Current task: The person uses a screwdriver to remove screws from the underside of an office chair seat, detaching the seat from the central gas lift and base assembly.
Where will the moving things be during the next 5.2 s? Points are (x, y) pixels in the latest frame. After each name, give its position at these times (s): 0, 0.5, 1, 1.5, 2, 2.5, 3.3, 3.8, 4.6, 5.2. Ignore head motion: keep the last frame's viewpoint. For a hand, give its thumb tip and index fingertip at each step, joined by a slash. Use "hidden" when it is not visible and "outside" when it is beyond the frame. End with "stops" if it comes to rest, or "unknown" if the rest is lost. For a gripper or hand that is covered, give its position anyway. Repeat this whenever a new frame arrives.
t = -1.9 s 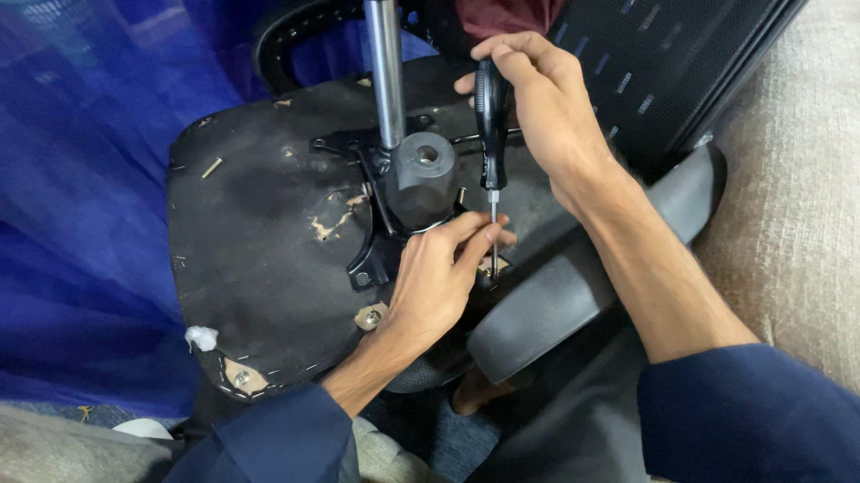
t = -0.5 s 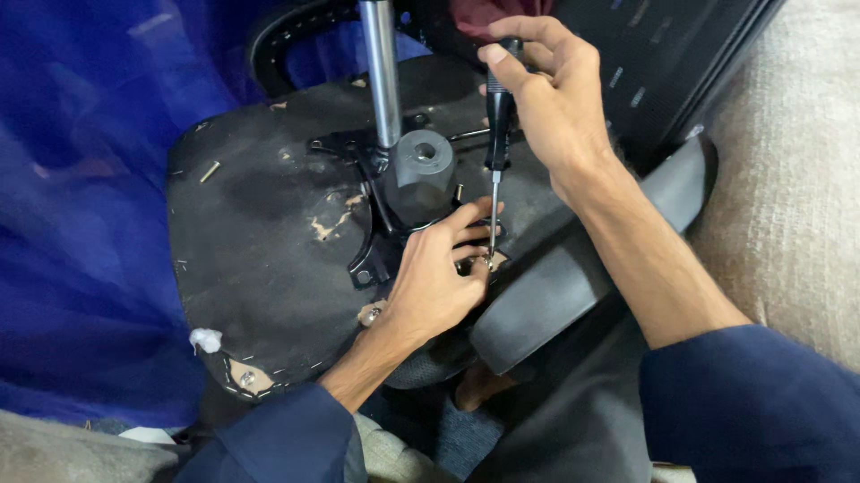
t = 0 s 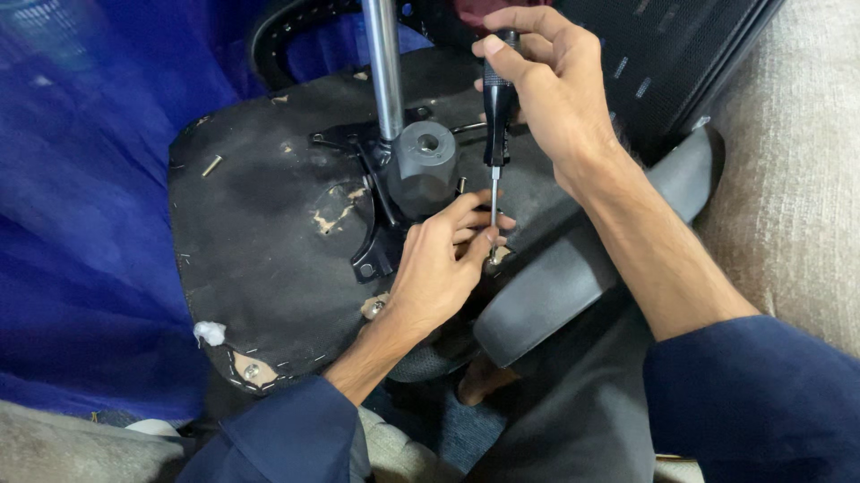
black-handled screwdriver: (496, 140) (495, 142) (495, 142) (488, 144) (493, 144) (494, 143) (478, 146) stops
left hand: (494, 234)/(500, 196) (496, 248)/(501, 198) (504, 221)/(505, 204) (494, 219)/(502, 206) (496, 215)/(500, 200) (495, 212)/(494, 207) (493, 213)/(499, 207) (495, 215)/(499, 211) (491, 206)/(499, 201) (488, 211)/(499, 200)
right hand: (495, 51)/(490, 22) (471, 51)/(480, 31) (491, 45)/(485, 31) (479, 63)/(471, 27) (478, 64)/(491, 31) (481, 59)/(482, 31) (457, 58)/(456, 48) (452, 74)/(451, 78) (467, 50)/(448, 60) (471, 56)/(451, 56)

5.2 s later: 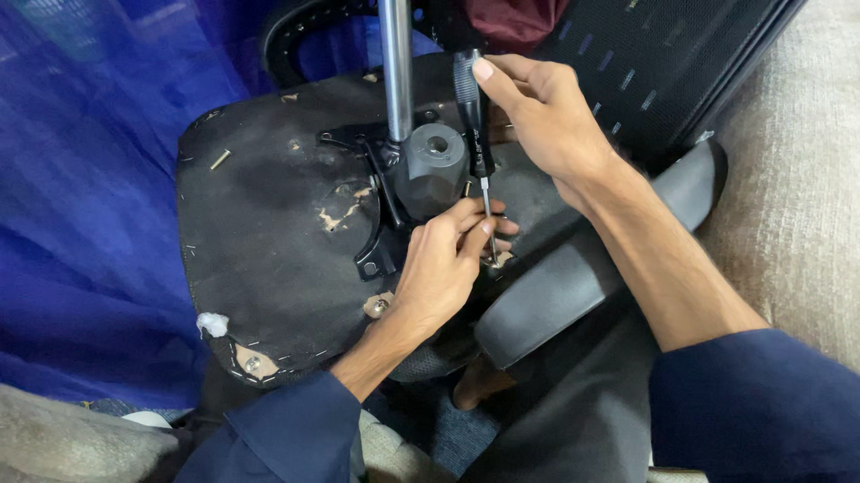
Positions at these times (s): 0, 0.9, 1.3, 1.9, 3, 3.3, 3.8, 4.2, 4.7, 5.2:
black-handled screwdriver: (481, 152) (492, 150) (495, 150) (496, 157) (488, 150) (488, 152) (486, 154) (487, 155) (492, 157) (505, 155)
left hand: (490, 219)/(501, 208) (491, 240)/(496, 201) (485, 260)/(495, 202) (463, 221)/(452, 215) (498, 238)/(493, 214) (498, 240)/(495, 208) (500, 242)/(498, 207) (498, 241)/(498, 219) (501, 244)/(503, 219) (500, 239)/(510, 216)
right hand: (478, 67)/(458, 66) (486, 98)/(484, 85) (492, 100)/(499, 88) (482, 117)/(522, 83) (462, 107)/(465, 92) (467, 103)/(475, 99) (474, 129)/(469, 125) (649, 235)/(646, 244) (543, 264)/(547, 236) (495, 174)/(499, 157)

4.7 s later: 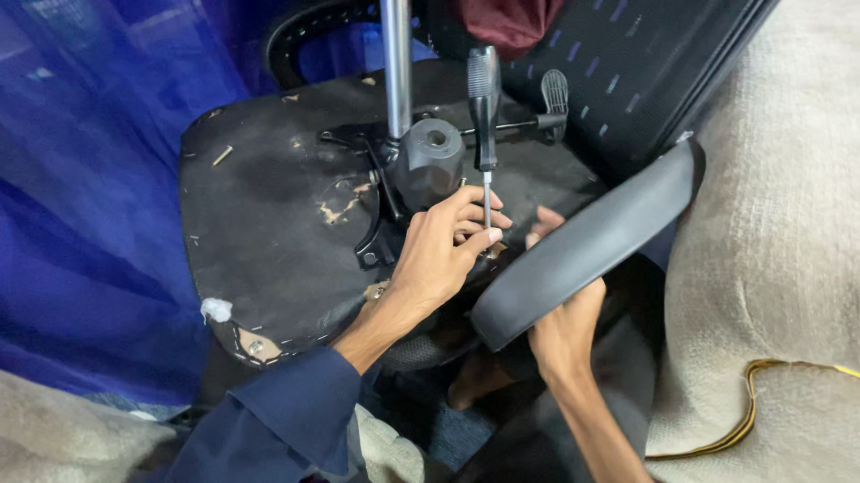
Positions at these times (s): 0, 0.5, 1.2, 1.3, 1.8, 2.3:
left hand: (496, 232)/(497, 209) (495, 228)/(504, 206) (491, 214)/(493, 200) (494, 215)/(494, 204) stops
right hand: (536, 251)/(539, 225) (489, 167)/(493, 150) (508, 138)/(477, 146) (511, 136)/(474, 143) (526, 135)/(488, 135) (502, 149)/(489, 140)

